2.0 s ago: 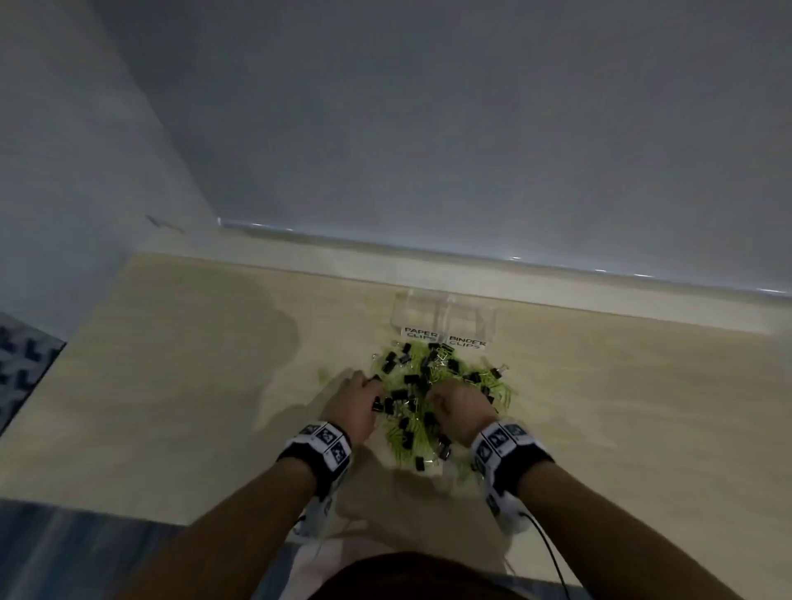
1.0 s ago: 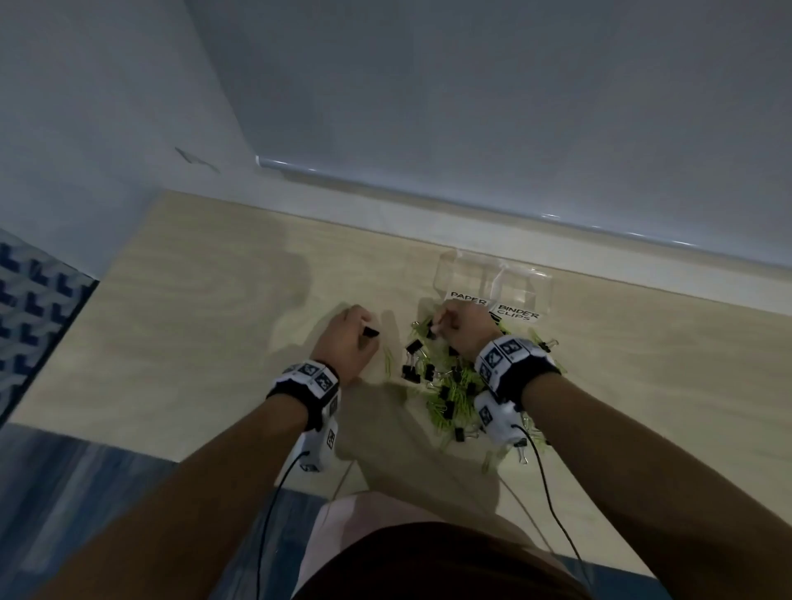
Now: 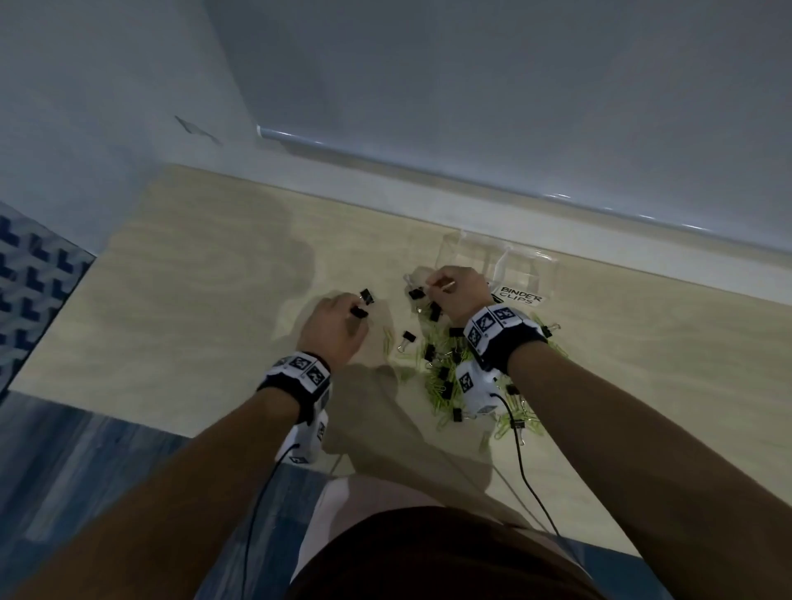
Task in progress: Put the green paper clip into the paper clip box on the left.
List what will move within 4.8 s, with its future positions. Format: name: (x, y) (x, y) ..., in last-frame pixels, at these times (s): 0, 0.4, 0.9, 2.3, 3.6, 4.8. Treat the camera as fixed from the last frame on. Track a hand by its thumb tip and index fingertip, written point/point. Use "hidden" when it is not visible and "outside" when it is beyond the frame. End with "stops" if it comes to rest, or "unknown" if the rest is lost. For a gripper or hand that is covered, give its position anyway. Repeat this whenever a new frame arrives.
left hand: (363, 323)/(358, 309) (414, 341)/(411, 335) (395, 302)/(412, 284) (432, 310)/(442, 297) (396, 350)/(386, 342) (411, 331)/(414, 331)
right hand: (430, 288)/(429, 287) (423, 357)/(412, 330) (428, 278)/(427, 275) (467, 314)/(464, 310) (443, 317)/(422, 304) (446, 327)/(449, 325)

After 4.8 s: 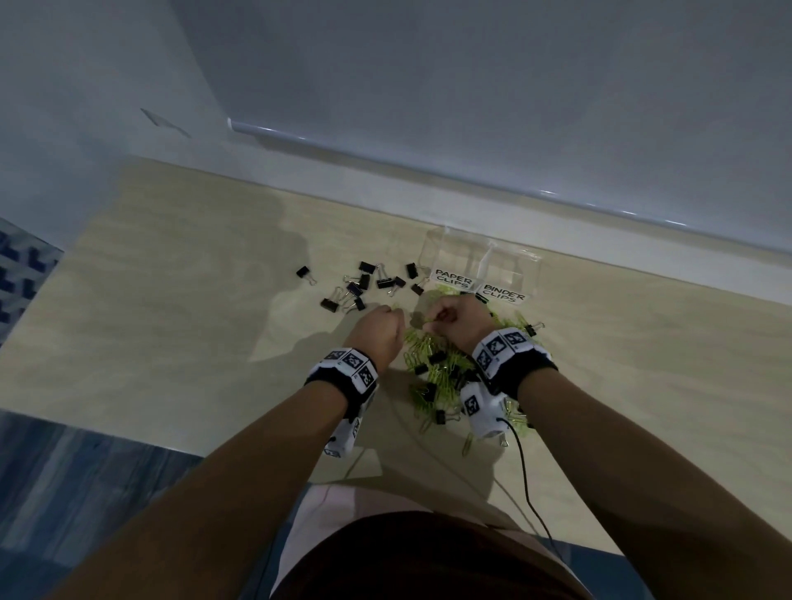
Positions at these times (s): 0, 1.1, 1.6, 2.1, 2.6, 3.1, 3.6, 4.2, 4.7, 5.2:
black binder clip: hidden hidden hidden hidden hidden (427, 360) (382, 329) (381, 326) (381, 326) hidden
black binder clip: hidden hidden hidden hidden hidden hidden hidden (415, 362) (353, 318) (338, 324)
black binder clip: hidden hidden hidden hidden hidden hidden hidden hidden (441, 366) (424, 343)
bunch of green paper clips: (432, 319) (459, 263) stops
left hand: (394, 333)/(396, 333) (414, 332)/(406, 314) (405, 343)/(415, 333) (440, 277)/(438, 269) (427, 317)/(432, 316) (410, 362)/(419, 352) (385, 334)/(391, 324) (417, 368)/(422, 355) (358, 325)/(352, 310) (419, 345)/(418, 332)
right hand: (429, 328)/(431, 326) (444, 311)/(430, 296) (443, 324)/(441, 327) (471, 275)/(473, 274) (464, 293)/(453, 295) (443, 355)/(428, 345) (452, 335)/(445, 324) (434, 405)/(436, 388) (457, 381)/(448, 360) (419, 354)/(428, 342)

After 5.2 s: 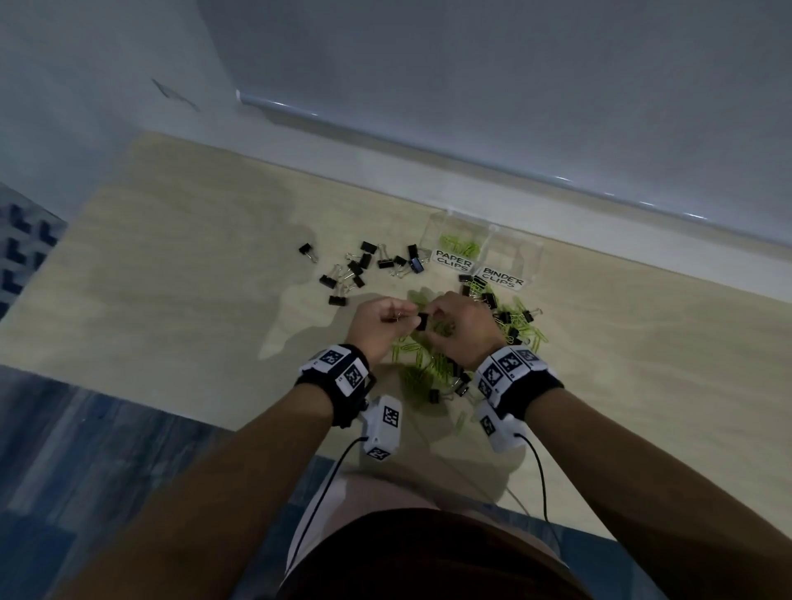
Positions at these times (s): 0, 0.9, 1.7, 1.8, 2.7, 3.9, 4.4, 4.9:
black binder clip: (421, 322) (379, 303) stops
left hand: (416, 323)/(416, 311) (419, 373)/(385, 334) (413, 326)/(412, 324) (425, 301)/(424, 299) (419, 367)/(416, 318) (460, 227)/(462, 220) (407, 347)/(398, 323) (408, 339)/(405, 333)
right hand: (415, 331)/(425, 320) (437, 304)/(417, 279) (451, 307)/(448, 301) (461, 281)/(458, 276) (436, 346)/(421, 305) (483, 243)/(479, 233) (442, 320)/(427, 305) (442, 332)/(434, 322)

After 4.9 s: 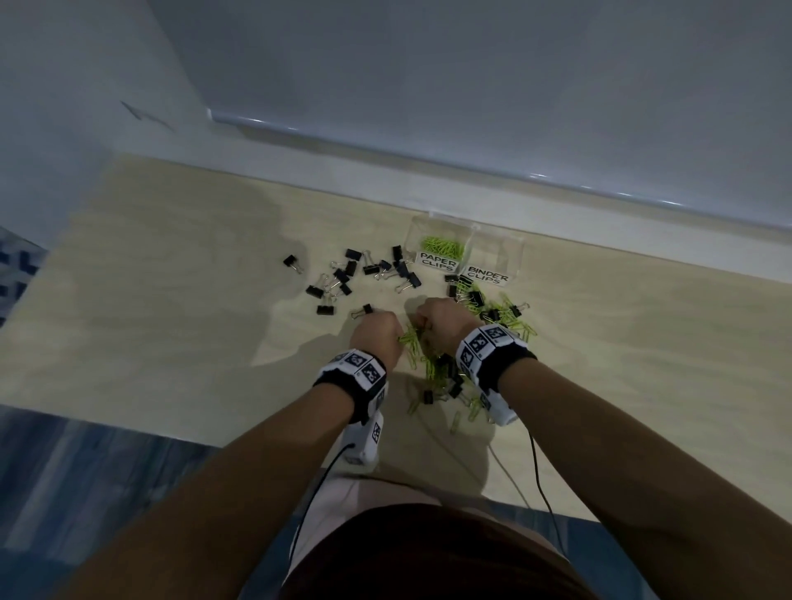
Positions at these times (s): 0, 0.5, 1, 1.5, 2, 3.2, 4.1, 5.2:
black binder clip: hidden hidden hidden hidden (424, 337) (382, 290) stops
left hand: (399, 344)/(395, 338) (409, 328)/(407, 324) (447, 237)/(446, 224) (459, 374)/(456, 349) (429, 340)/(430, 331) (445, 368)/(444, 350) (430, 406)/(431, 394) (384, 317)/(407, 297)
right hand: (431, 334)/(423, 324) (441, 303)/(441, 304) (483, 242)/(469, 235) (472, 338)/(460, 321) (476, 301)/(483, 305) (478, 374)/(476, 356) (454, 388)/(448, 377) (454, 337)/(456, 330)

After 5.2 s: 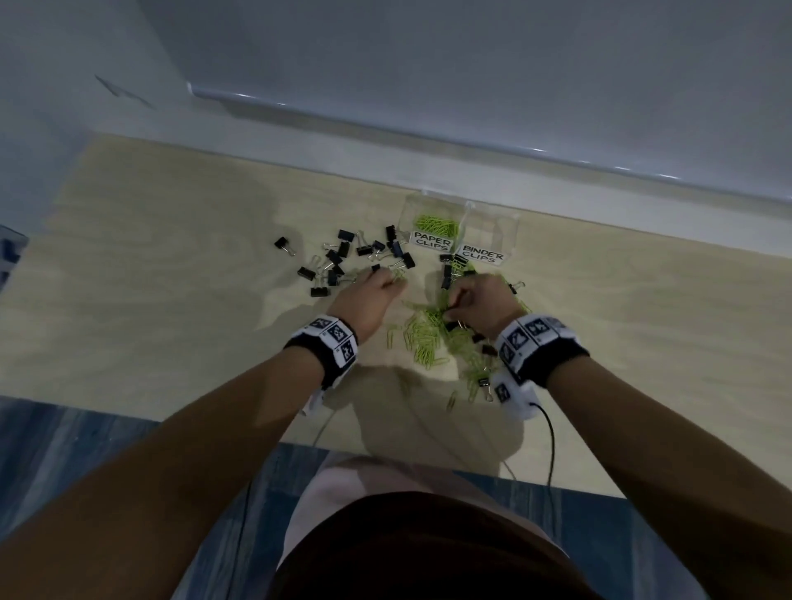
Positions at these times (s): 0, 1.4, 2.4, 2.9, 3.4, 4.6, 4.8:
black binder clip: hidden hidden hidden (477, 291) (520, 288) (551, 287) (556, 287)
bunch of green paper clips: (423, 336) (421, 333) (444, 225) stops
left hand: (378, 298)/(401, 278) (424, 340)/(420, 325) (443, 213)/(444, 202) (415, 276)/(422, 267) (382, 265)/(388, 259) (446, 284)/(448, 273) (438, 291)/(443, 280)
right hand: (449, 317)/(451, 310) (438, 331)/(425, 324) (476, 241)/(468, 237) (482, 299)/(470, 286) (527, 298)/(526, 287) (513, 280)/(504, 278) (465, 278)/(451, 269)

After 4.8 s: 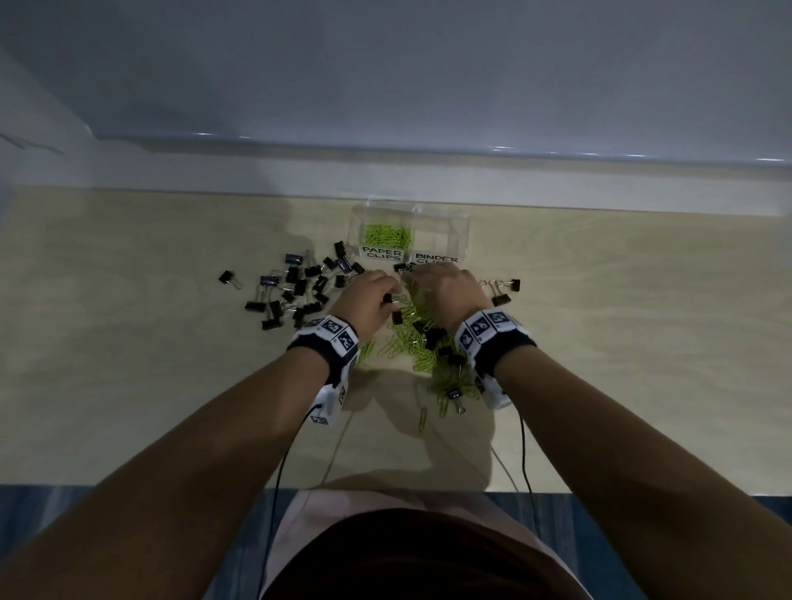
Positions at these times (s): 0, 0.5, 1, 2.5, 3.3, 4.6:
left hand: (395, 305)/(399, 292) (371, 279)/(387, 260) (382, 301)/(397, 281) (398, 325)/(397, 306) (373, 364)/(366, 312) (377, 233)/(378, 231)
right hand: (418, 290)/(405, 280) (457, 302)/(426, 288) (437, 306)/(415, 286) (499, 307)/(498, 299) (414, 324)/(395, 315) (396, 216)/(398, 207)

